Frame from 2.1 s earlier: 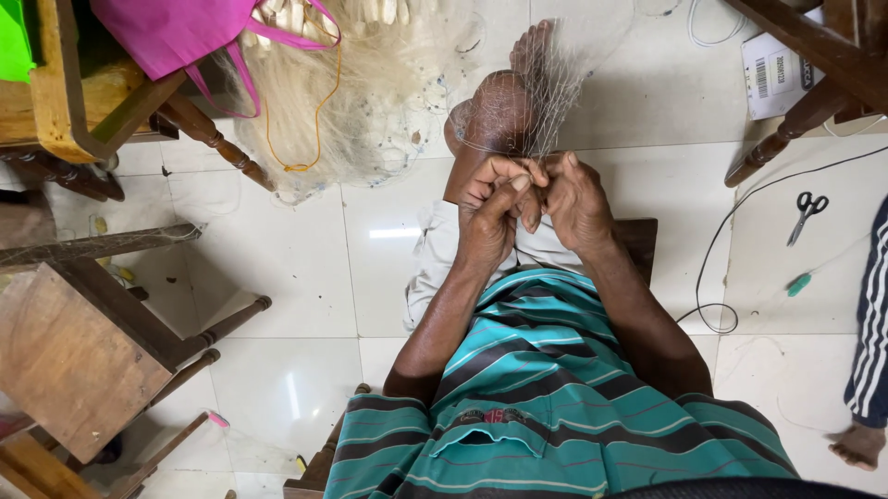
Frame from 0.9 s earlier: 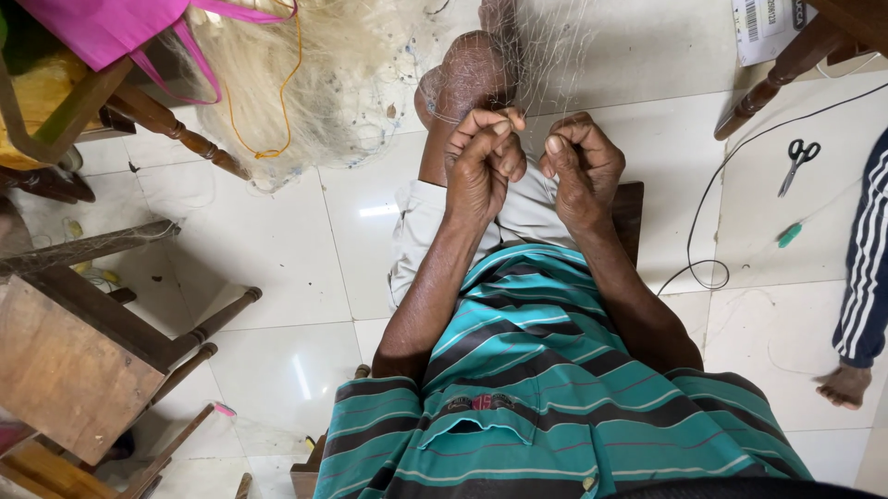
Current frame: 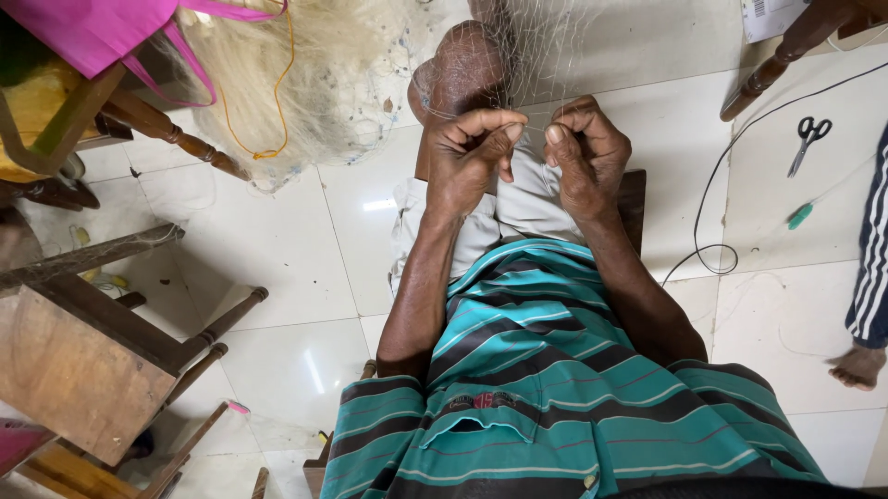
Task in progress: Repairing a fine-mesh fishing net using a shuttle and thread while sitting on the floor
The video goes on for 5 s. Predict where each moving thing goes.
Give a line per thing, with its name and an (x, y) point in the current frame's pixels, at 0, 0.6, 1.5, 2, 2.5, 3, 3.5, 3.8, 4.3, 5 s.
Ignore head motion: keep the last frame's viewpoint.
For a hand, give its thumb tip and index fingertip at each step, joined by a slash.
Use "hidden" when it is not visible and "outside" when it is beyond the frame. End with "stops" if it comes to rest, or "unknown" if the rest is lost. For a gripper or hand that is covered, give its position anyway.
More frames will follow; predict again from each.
fine-mesh fishing net: (534, 58) (511, 53) (516, 55) (522, 56) stops
small dark-handled knife: hidden (614, 204) (620, 213) (571, 126) (552, 131) (541, 141) (533, 139) hidden hidden hidden
left hand: (518, 128)/(519, 116) (505, 117)/(507, 107) (514, 138)/(516, 126) (515, 146)/(517, 136) (516, 151)/(517, 141) (516, 149)/(515, 135) (516, 147)/(518, 139) (516, 146)/(520, 141) (518, 150)/(519, 141) (523, 153)/(523, 141)
right hand: (552, 125)/(551, 137) (639, 183)/(647, 185) (622, 228)/(633, 228) (567, 135)/(572, 142) (521, 156)/(557, 137) (512, 162)/(547, 149) (540, 146)/(537, 151) (541, 141)/(537, 155) (542, 139)/(533, 162) (534, 147)/(531, 166)

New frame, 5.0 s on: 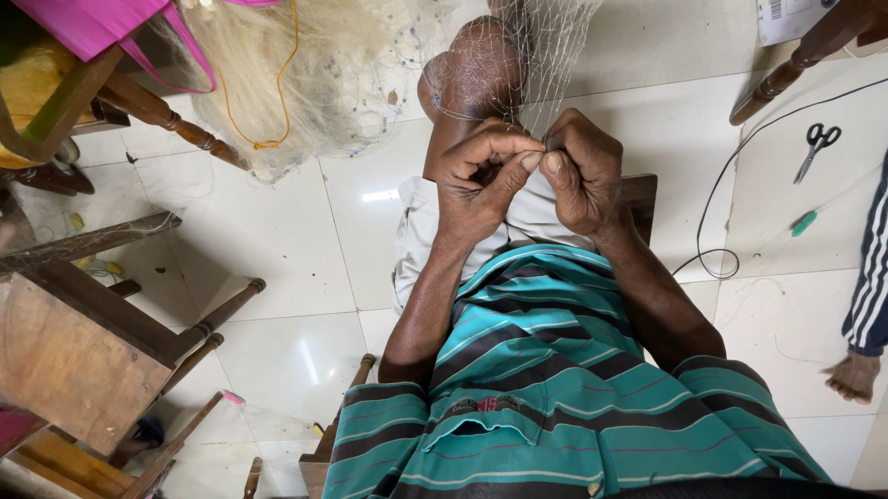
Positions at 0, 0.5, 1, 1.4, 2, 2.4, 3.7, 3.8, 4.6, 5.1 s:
small dark-handled knife: hidden hidden hidden (549, 139) (585, 158) (609, 171) (606, 162) (606, 162) (600, 190) (597, 202)
left hand: (540, 159)/(541, 148) (538, 160)/(539, 152) (539, 161)/(540, 153) (538, 161)/(538, 153) (534, 159)/(535, 154) (536, 161)/(536, 159) (537, 161)/(540, 158) (538, 161)/(541, 160) (537, 164)/(540, 168) (539, 166)/(541, 160)
right hand: (550, 154)/(545, 171) (552, 153)/(544, 172) (555, 153)/(545, 173) (555, 151)/(544, 171) (561, 172)/(547, 158) (562, 160)/(565, 162) (559, 146)/(562, 156) (558, 146)/(561, 156) (562, 184)/(568, 191) (552, 182)/(552, 187)

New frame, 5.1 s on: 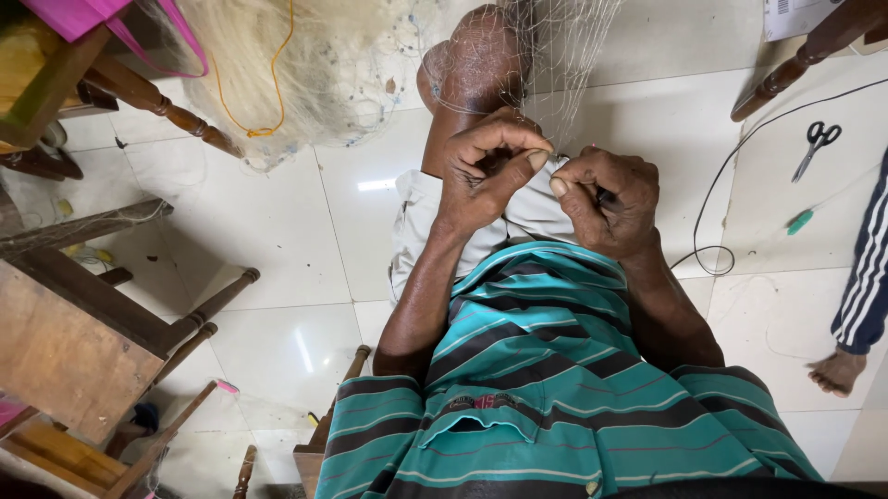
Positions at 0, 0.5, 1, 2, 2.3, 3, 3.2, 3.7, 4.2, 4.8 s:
fine-mesh fishing net: (566, 64) (569, 61) (571, 56) (530, 59) (513, 55) (526, 51) (529, 51) (541, 55) stops
small dark-handled knife: (604, 197) (607, 197) (651, 200) (578, 127) (598, 146) (542, 138) (531, 133) hidden hidden (539, 210)
left hand: (546, 158)/(548, 152) (556, 164)/(555, 157) (557, 165)/(554, 166) (508, 152)/(507, 142) (491, 132)/(490, 124) (505, 139)/(506, 141) (514, 142)/(516, 145) (524, 146)/(526, 149) (532, 152)/(531, 156) (522, 138)/(523, 134)
right hand: (558, 175)/(558, 180) (560, 178)/(562, 183) (586, 178)/(589, 184) (539, 134)/(571, 129) (552, 138)/(572, 137) (511, 160)/(530, 142) (535, 150)/(530, 149) (548, 135)/(538, 164) (549, 139)/(550, 178) (520, 239)/(541, 217)

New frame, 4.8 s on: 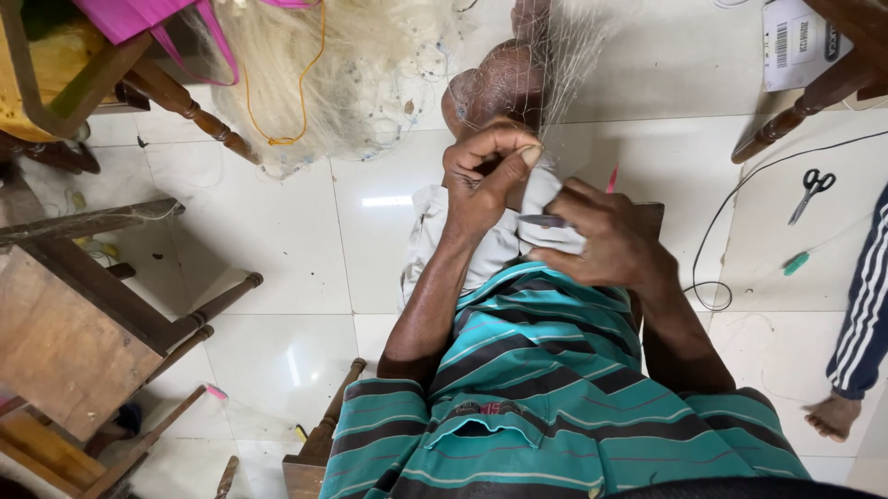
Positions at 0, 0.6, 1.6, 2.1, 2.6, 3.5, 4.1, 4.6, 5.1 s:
fine-mesh fishing net: (558, 75) (563, 68) (569, 77) (573, 69) (597, 60) (570, 68) (577, 63) (588, 60) (585, 63)
small dark-handled knife: (549, 220) (593, 138) (599, 145) (610, 152) (636, 149) (623, 153) (628, 129) (637, 136) (651, 136)
left hand: (539, 151)/(540, 148) (541, 156)/(542, 146) (539, 167)/(539, 159) (541, 147)/(541, 138) (570, 129)/(574, 117) (510, 116)/(514, 103) (567, 131)/(569, 122) (561, 134)/(566, 116) (528, 107)/(538, 95)
right hand: (530, 248)/(552, 227) (562, 131)/(548, 124) (572, 136)/(557, 144) (572, 147)/(569, 148) (600, 133)/(598, 136) (581, 138)/(582, 141) (576, 118)/(580, 103) (594, 117)/(598, 121) (601, 129)/(607, 130)

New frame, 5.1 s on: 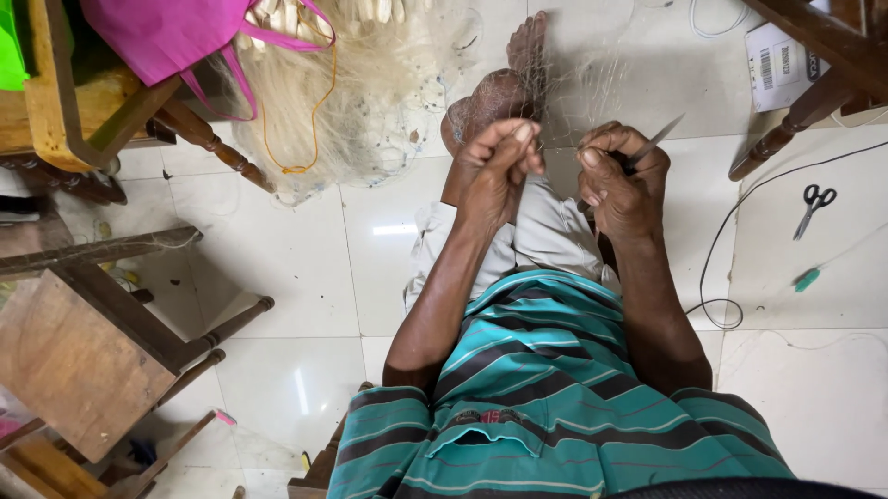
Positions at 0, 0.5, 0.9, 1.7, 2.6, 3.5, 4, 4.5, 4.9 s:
fine-mesh fishing net: (572, 91) (545, 88) (541, 98) (523, 103) (543, 96) (538, 99) (535, 96) (530, 90) (531, 84)
small dark-handled knife: (635, 157) (588, 148) (587, 161) (559, 168) (584, 169) (592, 168) (569, 171) (564, 171) (567, 150)
left hand: (521, 131)/(530, 121) (507, 169)/(504, 154) (510, 173)/(507, 158) (474, 170)/(477, 164) (502, 156)/(504, 151) (530, 159)/(532, 150) (516, 167)/(515, 157) (512, 163)/(512, 155) (514, 167)/(518, 167)
right hand: (589, 151)/(594, 151) (551, 138)/(555, 140) (539, 155)/(553, 148) (517, 169)/(519, 155) (545, 170)/(553, 164) (555, 169)/(564, 163) (529, 171)/(536, 163) (521, 171)/(530, 165) (544, 139)/(537, 133)

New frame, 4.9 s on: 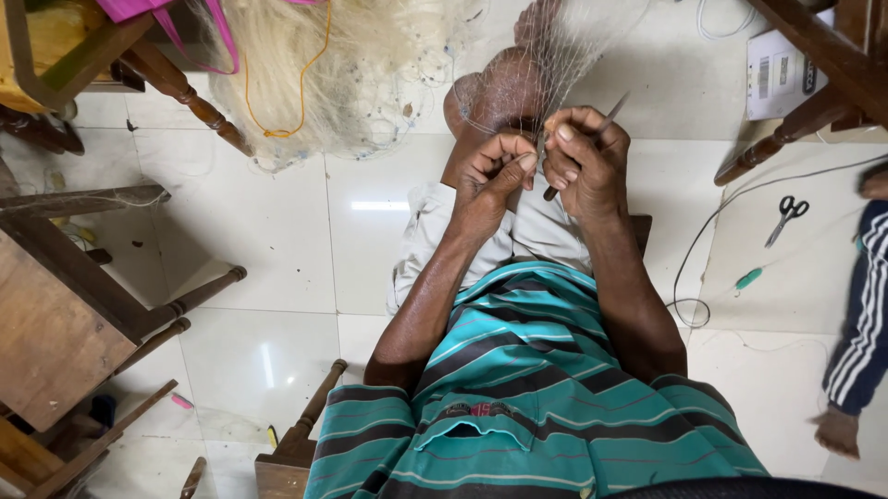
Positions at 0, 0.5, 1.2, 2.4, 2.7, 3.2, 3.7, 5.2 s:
fine-mesh fishing net: (559, 69) (560, 80) (560, 83) (577, 84) (576, 84) (581, 83) (576, 85) (569, 90)
small dark-handled knife: (587, 144) (594, 158) (584, 159) (596, 164) (596, 166) (599, 171) (600, 165) (609, 172)
left hand: (534, 158)/(536, 158) (508, 158)/(512, 151) (522, 165)/(524, 159) (533, 156)/(534, 148) (533, 156)/(539, 141) (542, 140)/(559, 121) (543, 151)/(549, 142) (553, 176)/(551, 168)
right hand: (565, 131)/(556, 123) (559, 150)/(562, 147) (555, 157)/(559, 150) (556, 164)/(562, 161) (556, 166)/(562, 163) (562, 172)/(568, 167) (565, 164)/(572, 159) (558, 166)/(560, 159)

